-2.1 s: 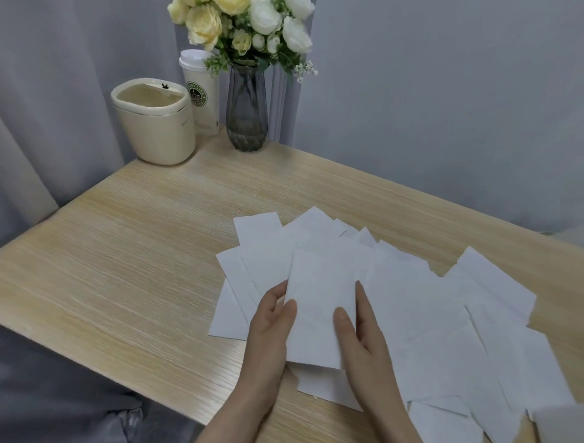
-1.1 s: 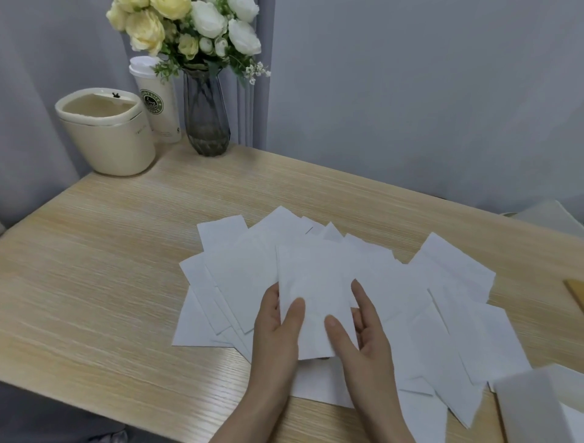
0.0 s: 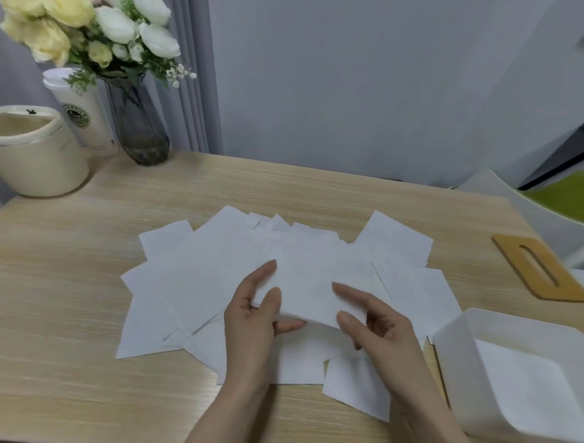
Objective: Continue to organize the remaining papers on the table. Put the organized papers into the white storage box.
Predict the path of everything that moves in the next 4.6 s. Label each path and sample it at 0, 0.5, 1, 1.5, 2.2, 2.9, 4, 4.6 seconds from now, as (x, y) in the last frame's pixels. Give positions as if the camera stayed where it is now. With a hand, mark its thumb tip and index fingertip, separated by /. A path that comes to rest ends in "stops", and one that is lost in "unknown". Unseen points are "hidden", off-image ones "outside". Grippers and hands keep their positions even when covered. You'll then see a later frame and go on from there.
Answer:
stack of white papers: (310, 288) (444, 308) (571, 367) (566, 382) (552, 395) (546, 393) (525, 384) (525, 384)
left hand: (276, 287)/(276, 261) (406, 320)/(402, 283) (528, 375)/(522, 336) (534, 387)/(517, 354) (518, 381)/(502, 385) (516, 378)/(497, 380) (459, 354)/(455, 324) (311, 315)/(314, 295)
right hand: (337, 316)/(335, 289) (477, 325)/(477, 309) outside outside outside/(570, 392) outside/(564, 395) (517, 359)/(512, 342) (385, 325)/(379, 307)

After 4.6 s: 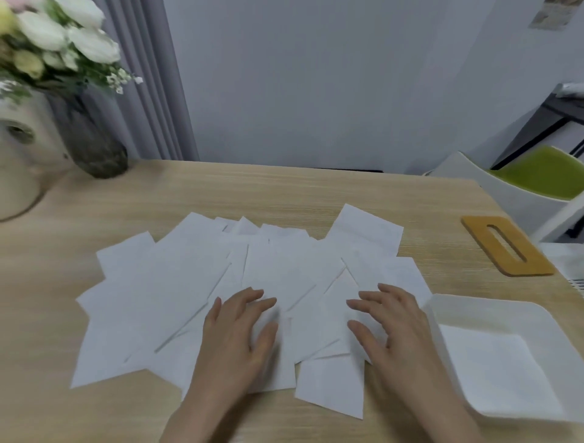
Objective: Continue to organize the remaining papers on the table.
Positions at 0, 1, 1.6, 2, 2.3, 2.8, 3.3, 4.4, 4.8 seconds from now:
white paper sheet: (272, 361) (251, 355) (260, 324) (253, 322) (241, 316) (241, 315) (241, 316) (242, 317) (215, 319)
white paper sheet: (276, 274) (276, 274) (276, 274) (276, 274) (276, 274) (288, 277) (289, 271) (323, 295) (257, 317)
left hand: (274, 319)/(278, 297) (249, 326)/(250, 308) (244, 305)/(249, 314) (238, 318)/(244, 307) (224, 317)/(231, 309) (225, 315)/(231, 306) (225, 316)/(232, 308) (224, 316)/(234, 308) (221, 312)/(233, 308)
right hand: (350, 321)/(343, 303) (277, 327)/(283, 333) (290, 319)/(298, 296) (276, 325)/(269, 320) (301, 293)/(302, 273) (299, 285)/(301, 276) (297, 293)/(290, 304) (345, 290)/(354, 314) (278, 303)/(269, 314)

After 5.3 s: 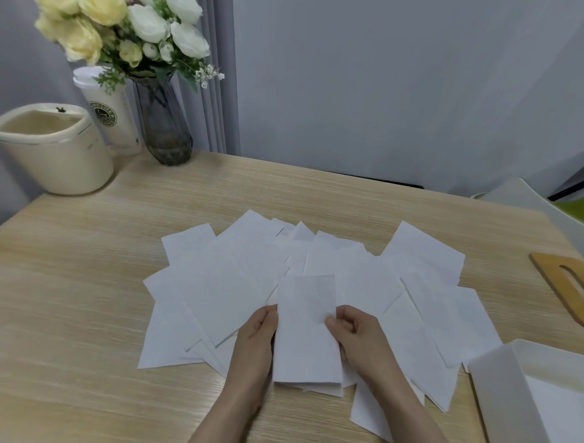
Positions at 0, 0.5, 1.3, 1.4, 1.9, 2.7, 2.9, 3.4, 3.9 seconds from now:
white paper sheet: (308, 329) (308, 332) (236, 326) (218, 327) (153, 321) (150, 320) (150, 320) (151, 322) (167, 322)
white paper sheet: (222, 290) (222, 290) (222, 290) (222, 290) (222, 290) (228, 285) (229, 286) (227, 286) (255, 294)
left hand: (277, 309)/(296, 313) (287, 324)/(292, 314) (246, 316)/(249, 305) (235, 318)/(236, 306) (170, 318)/(170, 306) (171, 316)/(170, 305) (170, 317)/(171, 305) (171, 317)/(172, 305) (180, 318)/(187, 305)
right hand: (327, 317)/(335, 336) (325, 319)/(324, 324) (283, 319)/(280, 325) (270, 319)/(268, 325) (251, 305)/(251, 291) (245, 301)/(244, 275) (244, 301)/(243, 277) (242, 300)/(237, 290) (290, 296)/(281, 292)

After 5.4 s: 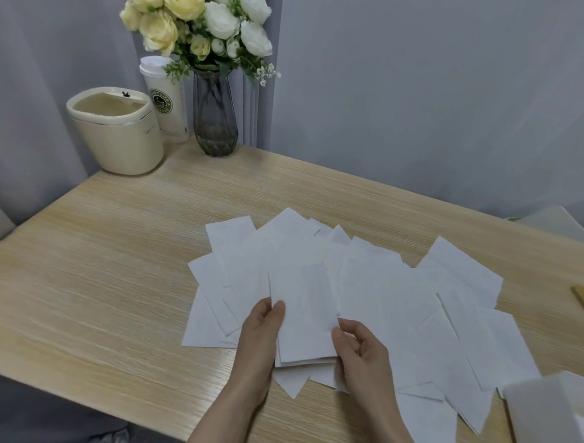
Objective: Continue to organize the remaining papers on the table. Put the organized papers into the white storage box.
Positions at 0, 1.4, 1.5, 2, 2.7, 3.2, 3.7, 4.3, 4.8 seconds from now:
white paper sheet: (305, 312) (374, 315) (375, 312) (422, 329) outside outside outside outside outside
left hand: (281, 301)/(292, 302) (336, 312)/(333, 288) (339, 313)/(335, 292) (381, 325)/(373, 306) (560, 418)/(570, 379) outside outside outside outside
right hand: (333, 329)/(325, 326) (372, 343)/(406, 300) (376, 348)/(406, 305) (418, 367)/(423, 336) outside outside outside outside outside

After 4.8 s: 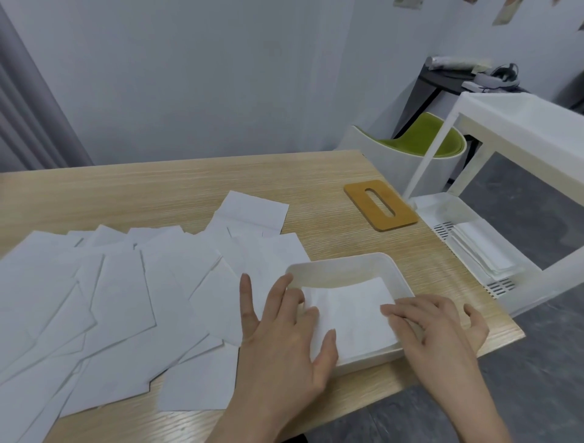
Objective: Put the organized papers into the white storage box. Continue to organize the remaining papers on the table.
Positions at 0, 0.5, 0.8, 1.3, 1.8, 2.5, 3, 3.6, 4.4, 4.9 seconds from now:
white paper sheet: hidden hidden (249, 264) (249, 264) (249, 264) (180, 273) (155, 313) (110, 342) outside outside
left hand: (326, 331)/(313, 332) (328, 332)/(321, 319) (296, 320)/(298, 286) (189, 328)/(197, 292) (136, 342)/(154, 314) (151, 334)/(161, 309) (126, 320)/(110, 293) (77, 351)/(71, 319) outside outside
right hand: (389, 318)/(375, 317) (386, 319)/(376, 308) (353, 318)/(345, 303) (257, 296)/(250, 289) (200, 297)/(227, 266) (156, 309)/(172, 269) (152, 333)/(150, 307) (121, 347)/(103, 320) outside/(11, 304) outside

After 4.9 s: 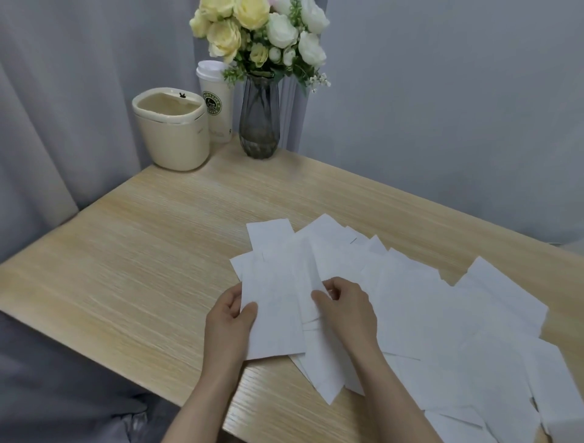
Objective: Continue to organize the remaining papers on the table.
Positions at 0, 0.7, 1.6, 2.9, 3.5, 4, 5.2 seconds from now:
white paper sheet: (308, 279) (339, 279) (275, 307) (276, 312) (278, 312) (275, 313) hidden
white paper sheet: hidden hidden (318, 297) (326, 280) (338, 309) (332, 295) (277, 308)
left hand: (255, 307)/(255, 285) (255, 304)/(257, 286) (251, 300)/(263, 288) (255, 304)/(261, 285) (255, 305)/(261, 287) (247, 299)/(247, 276) (250, 302)/(257, 283)
right hand: (318, 292)/(319, 297) (356, 299)/(351, 306) (301, 321)/(297, 329) (348, 280)/(344, 260) (356, 318)/(362, 334) (352, 310)/(349, 323) (299, 318)/(295, 331)

